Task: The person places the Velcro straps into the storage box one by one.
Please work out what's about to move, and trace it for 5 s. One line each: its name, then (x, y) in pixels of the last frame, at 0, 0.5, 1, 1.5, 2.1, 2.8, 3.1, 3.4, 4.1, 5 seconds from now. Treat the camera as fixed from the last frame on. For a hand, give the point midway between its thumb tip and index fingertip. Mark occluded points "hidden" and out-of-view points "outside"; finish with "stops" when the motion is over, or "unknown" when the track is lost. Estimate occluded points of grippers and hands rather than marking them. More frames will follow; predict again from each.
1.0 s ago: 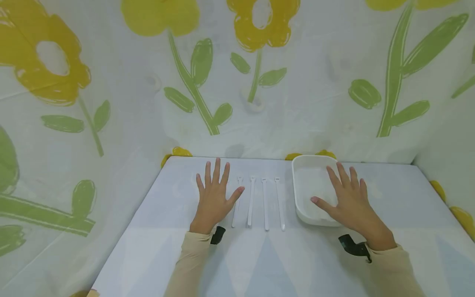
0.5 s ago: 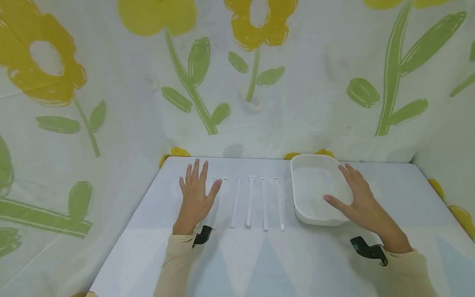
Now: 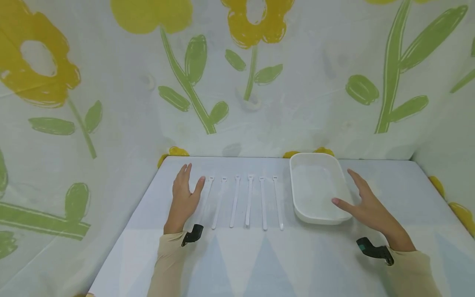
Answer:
left hand: (195, 172) (190, 178) (194, 184) (197, 190) (200, 200) (201, 205) (200, 205) (200, 205) (200, 203) (201, 200)
right hand: (341, 184) (340, 190) (340, 193) (339, 197) stops

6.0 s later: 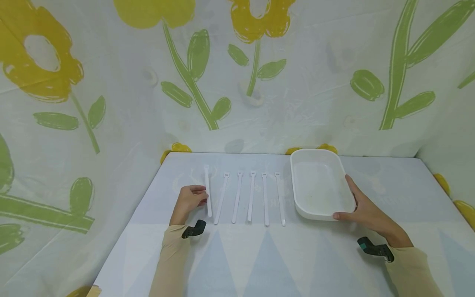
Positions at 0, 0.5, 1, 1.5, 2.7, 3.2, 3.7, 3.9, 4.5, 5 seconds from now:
white Velcro strap: (209, 191) (210, 190) (214, 187) (220, 186) (238, 182) (246, 179) (257, 178) (260, 176) (272, 173) (283, 173)
left hand: (204, 192) (206, 191) (210, 189) (216, 186) (235, 183) (244, 180) (254, 179) (258, 178) (270, 175) (281, 175)

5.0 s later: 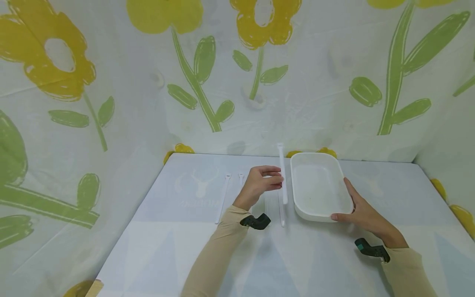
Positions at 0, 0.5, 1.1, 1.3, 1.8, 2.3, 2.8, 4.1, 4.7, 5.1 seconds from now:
white Velcro strap: (284, 174) (294, 174) (304, 175) (307, 177) (316, 179) (322, 181) (325, 184) (327, 189) stops
left hand: (281, 176) (292, 176) (304, 178) (307, 179) (315, 180) (322, 183) (324, 184) (325, 190) stops

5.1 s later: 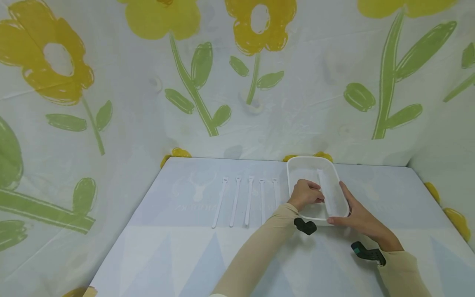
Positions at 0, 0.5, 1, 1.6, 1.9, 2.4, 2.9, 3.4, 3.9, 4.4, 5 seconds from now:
left hand: (323, 194) (323, 195) (324, 196) (323, 190) (314, 184) (283, 175) (257, 175) (237, 172) (225, 171) (218, 172) (214, 177)

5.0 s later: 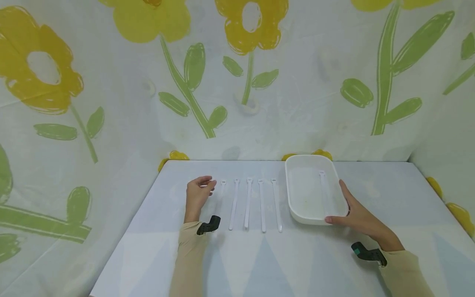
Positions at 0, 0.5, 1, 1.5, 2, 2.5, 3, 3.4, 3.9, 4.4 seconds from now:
left hand: (212, 180) (213, 186) (214, 193) (216, 197) (218, 201) (218, 201) (217, 200) stops

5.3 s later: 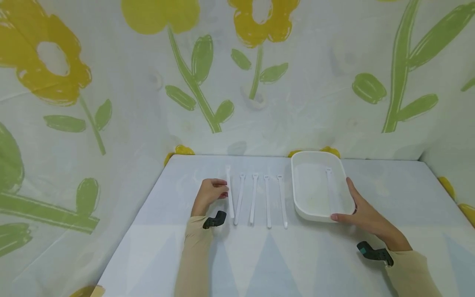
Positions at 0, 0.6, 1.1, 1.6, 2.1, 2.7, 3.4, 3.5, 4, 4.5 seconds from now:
white Velcro strap: (230, 192) (232, 188) (235, 183) (243, 179) (252, 175) (267, 173) (283, 173) (285, 173) (297, 174) (305, 174)
left hand: (226, 187) (228, 181) (232, 178) (239, 174) (249, 169) (264, 166) (280, 167) (283, 168) (295, 168) (303, 169)

